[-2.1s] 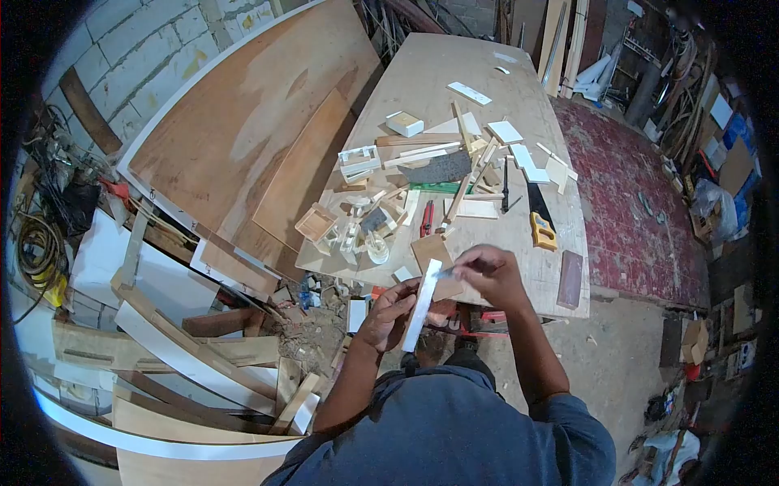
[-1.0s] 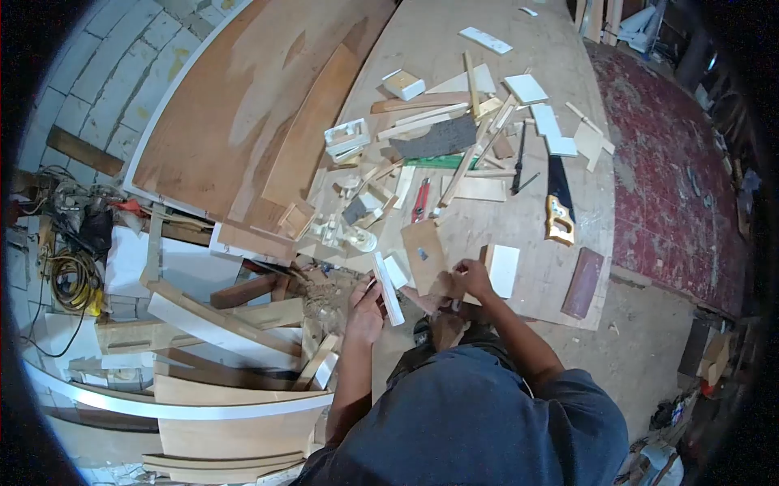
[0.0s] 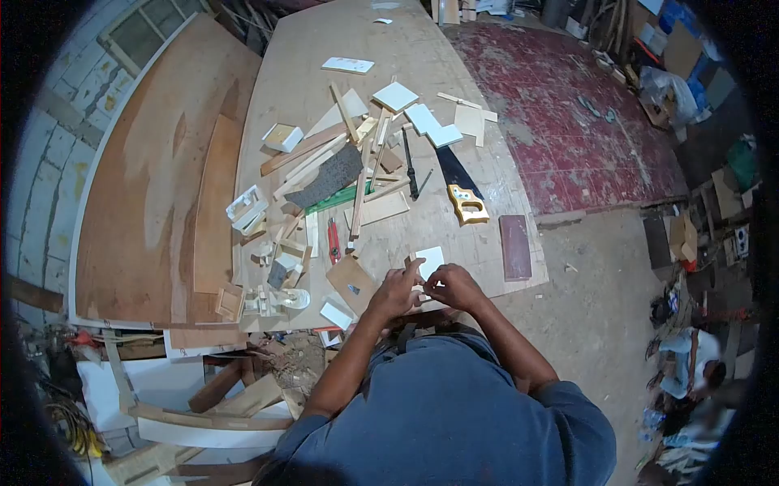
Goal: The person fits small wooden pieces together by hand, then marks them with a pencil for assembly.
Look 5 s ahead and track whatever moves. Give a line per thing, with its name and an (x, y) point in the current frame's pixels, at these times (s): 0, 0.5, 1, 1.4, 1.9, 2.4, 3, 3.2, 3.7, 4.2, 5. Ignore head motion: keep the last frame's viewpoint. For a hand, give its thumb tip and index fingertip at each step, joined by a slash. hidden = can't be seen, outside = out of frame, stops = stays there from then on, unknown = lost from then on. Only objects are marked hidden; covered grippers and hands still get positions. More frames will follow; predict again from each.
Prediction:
narrow wooden strip with white face: (421, 288) (425, 288) (453, 270) (508, 276) (515, 268) (508, 257) (496, 262) (494, 263) (441, 278) (435, 278) (434, 279)
white panel with wooden side: (430, 264) (430, 264) (432, 273) (430, 265) (431, 269) (431, 273) (436, 284) (440, 283) (434, 296) stops
left hand: (418, 294)/(422, 260) (401, 286)/(397, 261) (414, 275)/(410, 257) (457, 297)/(444, 262) unknown
right hand: (430, 291)/(431, 286) (436, 307)/(443, 305) (452, 286)/(460, 286) (501, 290)/(501, 292) (513, 282)/(512, 285) (510, 270)/(508, 271) (496, 276)/(497, 277) (496, 278)/(498, 277) (468, 281)/(467, 277) (458, 282)/(457, 277) (456, 282)/(455, 275)

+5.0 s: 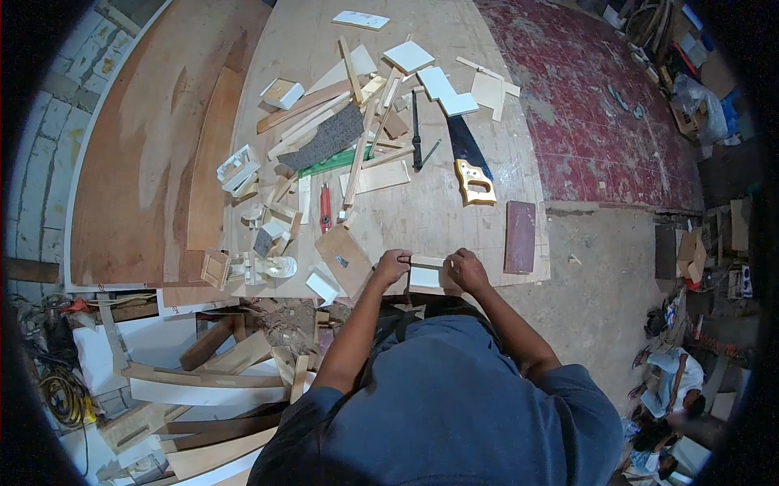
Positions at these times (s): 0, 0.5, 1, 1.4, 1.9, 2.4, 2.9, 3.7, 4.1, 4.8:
left hand: (408, 268)/(412, 255) (410, 265)/(415, 255) (414, 265)/(414, 256) (415, 265)/(414, 254) (415, 264)/(414, 254) (416, 262)/(415, 254) (416, 257)/(413, 252) (416, 257)/(413, 253) (431, 261)/(413, 255) (435, 263)/(414, 254)
right hand: (451, 270)/(450, 261) (452, 267)/(451, 260) (465, 276)/(469, 264) (466, 268)/(468, 261) (465, 269)/(468, 260) (464, 263)/(465, 261) (464, 262)/(463, 262) (464, 263)/(463, 263) (451, 261)/(465, 258) (444, 262)/(463, 254)

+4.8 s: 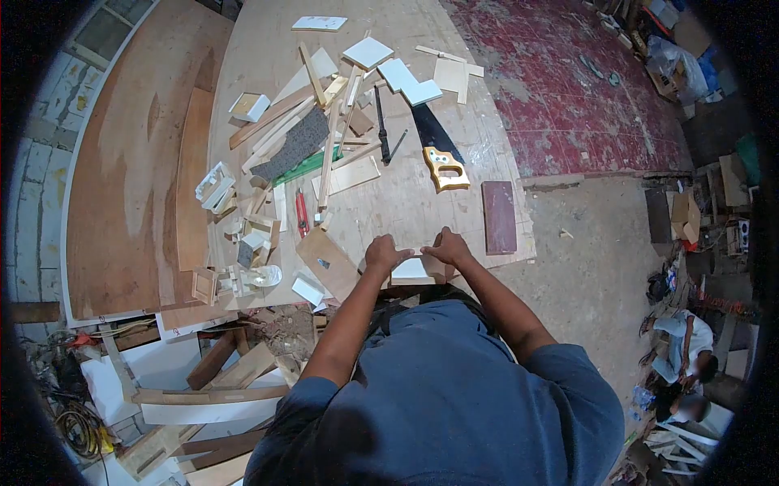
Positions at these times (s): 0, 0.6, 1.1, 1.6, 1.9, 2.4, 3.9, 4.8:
left hand: (413, 254)/(391, 247) (401, 252)/(391, 249) (395, 250)/(392, 248) (395, 251)/(393, 250) (395, 251)/(392, 249) (395, 251)/(392, 250) (407, 251)/(386, 253) (403, 261)/(391, 248)
right hand: (422, 251)/(442, 241) (431, 251)/(441, 248) (438, 251)/(441, 248) (437, 251)/(442, 248) (437, 251)/(442, 248) (438, 251)/(442, 248) (437, 242)/(448, 244) (431, 263)/(432, 247)

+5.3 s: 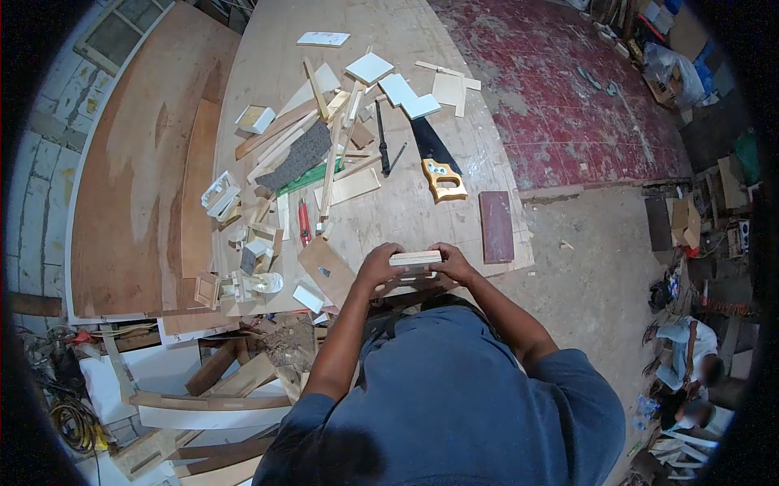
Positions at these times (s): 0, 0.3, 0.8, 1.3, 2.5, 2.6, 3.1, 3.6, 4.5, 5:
white panel with wooden side: (415, 262) (421, 260) (401, 253) (403, 265) (386, 264) stops
left hand: (405, 268)/(400, 252) (420, 267)/(416, 253) (394, 251)/(391, 245) (390, 266)/(386, 270) (312, 296)/(307, 304) (303, 298)/(299, 306) (303, 314)/(287, 289) (309, 309)/(302, 290) (306, 308)/(301, 292) (309, 298)/(299, 283)
right hand: (427, 269)/(426, 254) (428, 267)/(426, 252) (443, 243)/(443, 234) (429, 257)/(432, 250) (440, 277)/(441, 280) (439, 279)/(436, 282) (424, 285)/(414, 286) (375, 300)/(379, 296) (343, 302)/(341, 280) (350, 305)/(353, 295)

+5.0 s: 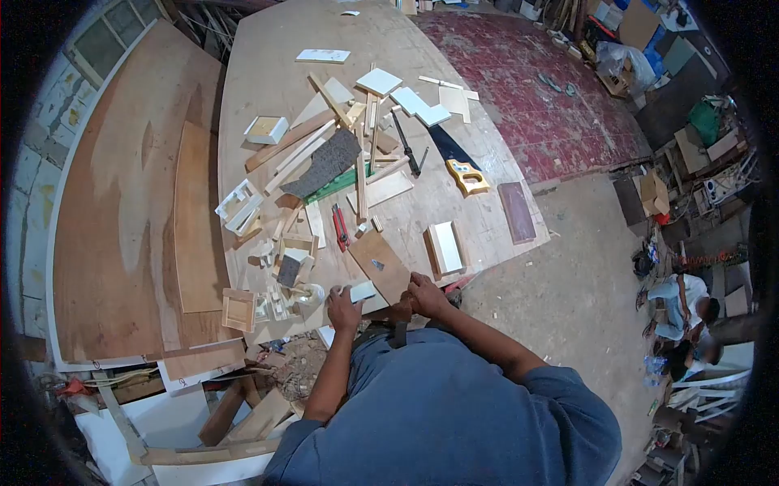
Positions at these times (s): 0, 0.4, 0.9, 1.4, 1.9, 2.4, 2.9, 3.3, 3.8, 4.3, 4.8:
small white rectangular piece: (360, 292) (355, 282) (348, 276) (346, 274) (348, 272) (338, 285) stops
brown rectangular plywood board: (382, 266) (380, 263) (362, 248) (356, 240) stops
red utility knife: (340, 227) (340, 227) (331, 218) stops
left hand: (362, 302)/(349, 287) (358, 283)/(339, 270) (362, 298)/(348, 277) (364, 300)/(342, 275) (368, 299)/(342, 272) (371, 293)/(342, 275) (414, 293)/(384, 278) (415, 296)/(396, 279) (405, 281)/(405, 283) stops
right hand: (409, 300)/(409, 290) (405, 298)/(404, 289) (400, 295)/(388, 275) (390, 292)/(387, 264) (396, 295)/(386, 263) (444, 222)/(448, 217) (482, 226)/(481, 223) (483, 244)/(475, 225) (476, 231)/(474, 221) (480, 245)/(474, 223) (482, 246)/(474, 222)

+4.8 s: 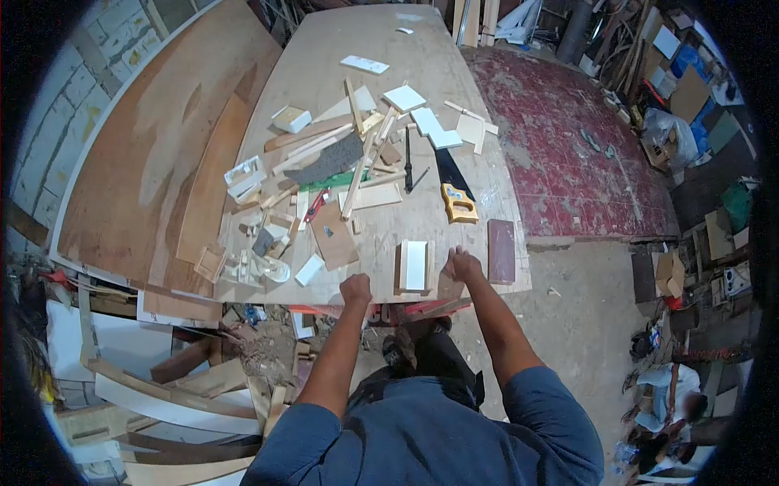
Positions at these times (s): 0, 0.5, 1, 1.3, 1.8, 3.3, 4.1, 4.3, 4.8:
white step-shaped panel: (435, 130) (435, 130) (435, 130) (435, 130) (430, 128) (427, 253) (374, 284) (395, 284) (429, 293)
left hand: (363, 290)/(364, 288) (369, 273)/(369, 274) (396, 256)/(366, 227) (398, 253)/(366, 226) (395, 253)/(368, 227) (385, 260)/(364, 233) (345, 275)/(340, 265) (368, 280)/(363, 270) (383, 292)/(386, 295)
right hand: (455, 276)/(453, 250) (454, 277)/(453, 245) (451, 273)/(453, 250) (453, 226)/(450, 223) (451, 143)/(443, 125) (439, 296)/(445, 262) (418, 276)/(425, 250) (434, 279)/(439, 270) (462, 278)/(465, 278)

